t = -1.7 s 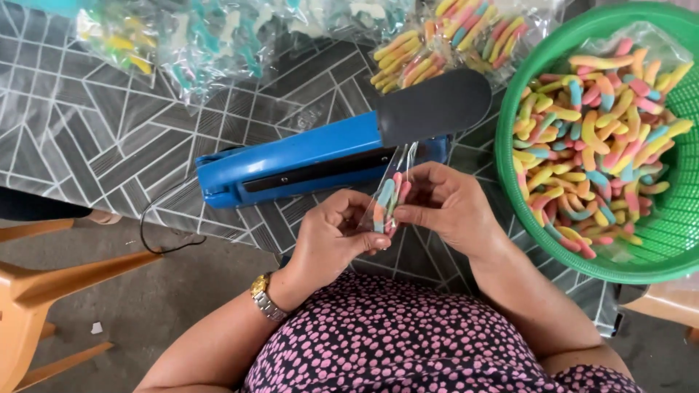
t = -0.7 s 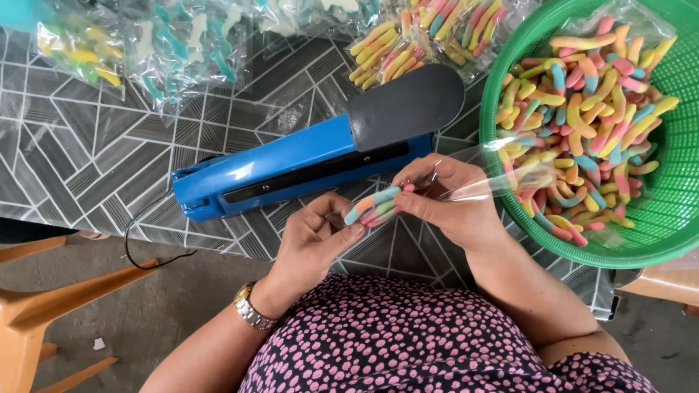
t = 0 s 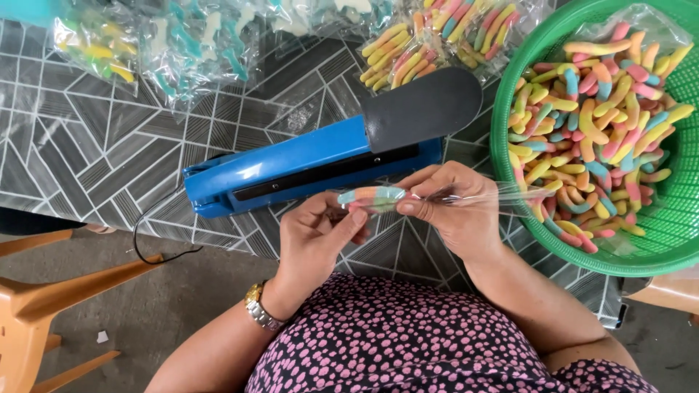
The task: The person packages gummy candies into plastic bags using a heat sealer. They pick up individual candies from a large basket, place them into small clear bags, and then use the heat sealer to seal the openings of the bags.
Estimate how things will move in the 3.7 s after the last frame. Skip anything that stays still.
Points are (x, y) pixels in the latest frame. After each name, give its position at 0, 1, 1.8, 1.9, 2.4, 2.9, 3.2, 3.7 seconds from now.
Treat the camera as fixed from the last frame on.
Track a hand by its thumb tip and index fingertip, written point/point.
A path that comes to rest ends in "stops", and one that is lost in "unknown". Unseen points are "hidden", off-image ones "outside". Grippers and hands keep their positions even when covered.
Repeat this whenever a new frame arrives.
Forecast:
small clear bag of gummy worms: (376, 199) (375, 232) (372, 236) (369, 236) (377, 246) (380, 251) (382, 250) (377, 245)
left hand: (365, 214)/(361, 211) (383, 244)/(380, 228) (384, 259)/(372, 238) (383, 259)/(369, 224) (383, 263)/(365, 210) (383, 260)/(368, 207) (380, 255)/(367, 209) (390, 258)/(379, 251)
right hand: (395, 209)/(415, 196) (388, 230)/(398, 214) (375, 232)/(381, 210) (375, 226)/(378, 216) (370, 225)/(371, 219) (372, 231)/(385, 231) (375, 232)/(384, 238) (370, 218)/(370, 232)

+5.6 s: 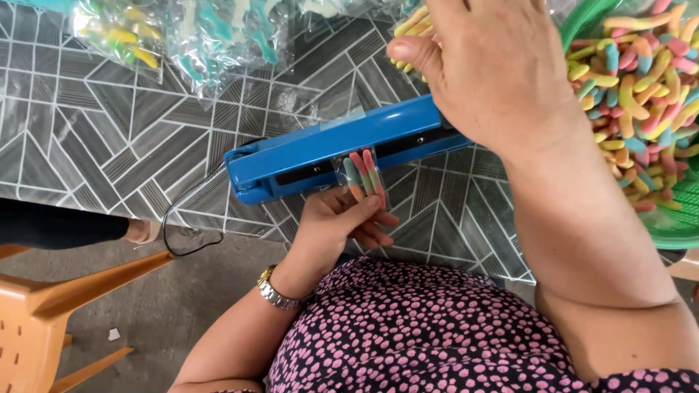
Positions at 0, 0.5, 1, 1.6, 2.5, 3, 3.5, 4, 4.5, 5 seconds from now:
left hand: (377, 200)/(385, 206) (376, 201)/(383, 208) (372, 200)/(380, 208) (372, 202)/(380, 207) (370, 197)/(381, 202) (370, 197)/(381, 203) (367, 197)/(378, 203) (369, 200)/(379, 199) (369, 201)/(381, 199) (362, 204)/(371, 193)

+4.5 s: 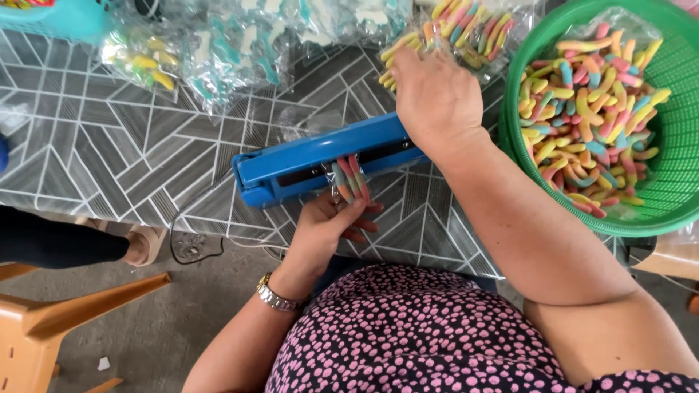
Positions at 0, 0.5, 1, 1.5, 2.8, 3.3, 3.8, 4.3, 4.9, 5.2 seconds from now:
left hand: (362, 200)/(373, 200) (355, 202)/(364, 194) (356, 203)/(367, 197) (355, 204)/(364, 202) (350, 192)/(356, 179) (351, 192)/(355, 183) (348, 184)/(355, 173) (348, 182)/(353, 170) (350, 194)/(357, 189) (350, 200)/(353, 200)
right hand: (400, 72)/(403, 71) (397, 56)/(415, 69) (498, 118)/(486, 112) (376, 190)/(359, 150) (385, 184)/(378, 161) (386, 153)/(385, 160) (389, 161)/(379, 134) (390, 165)/(383, 144) (404, 195)/(388, 168) (370, 79)/(380, 2)

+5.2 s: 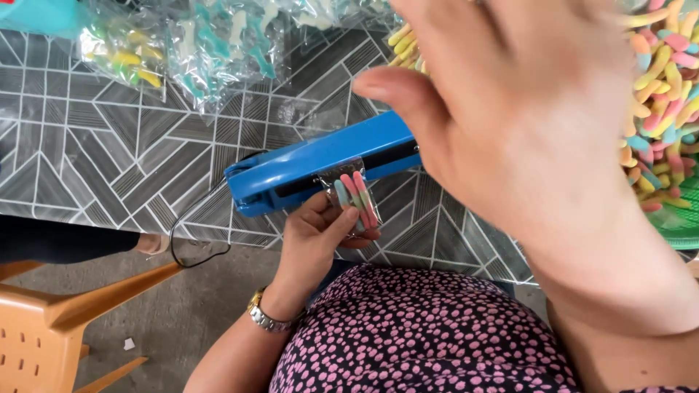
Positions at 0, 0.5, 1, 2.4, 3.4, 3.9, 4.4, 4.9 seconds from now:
left hand: (357, 211)/(361, 209) (360, 214)/(367, 201) (360, 214)/(367, 201) (361, 214)/(366, 200) (360, 211)/(369, 195) (361, 215)/(368, 205) (359, 214)/(366, 200) (363, 217)/(365, 198)
right hand: (374, 109)/outside (383, 71)/(420, 68) (392, 76)/(414, 76) (394, 85)/(407, 70) (392, 87)/(404, 69) (393, 85)/(408, 72) (393, 85)/(410, 72) (401, 69)/(413, 73)

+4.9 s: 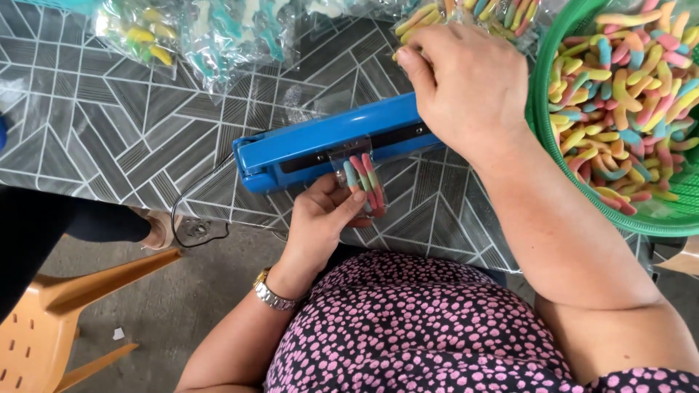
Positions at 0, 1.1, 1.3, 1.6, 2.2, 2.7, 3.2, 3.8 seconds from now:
small clear bag of gummy worms: (362, 181) (349, 177) (357, 159) (346, 178) (359, 180) (369, 182) (408, 225) (404, 189)
left hand: (363, 193)/(365, 177) (359, 197)/(363, 177) (361, 196)/(360, 167) (357, 198)/(357, 173) (356, 187)/(351, 148) (370, 195)/(355, 140) (383, 161)/(396, 146) (390, 170)/(396, 149)
right hand: (405, 49)/(416, 54) (358, 179)/(348, 141) (353, 169)/(326, 152) (358, 174)/(338, 149) (403, 153)/(397, 137) (398, 167)/(392, 157) (398, 214)/(393, 212) (608, 99)/(637, 105)

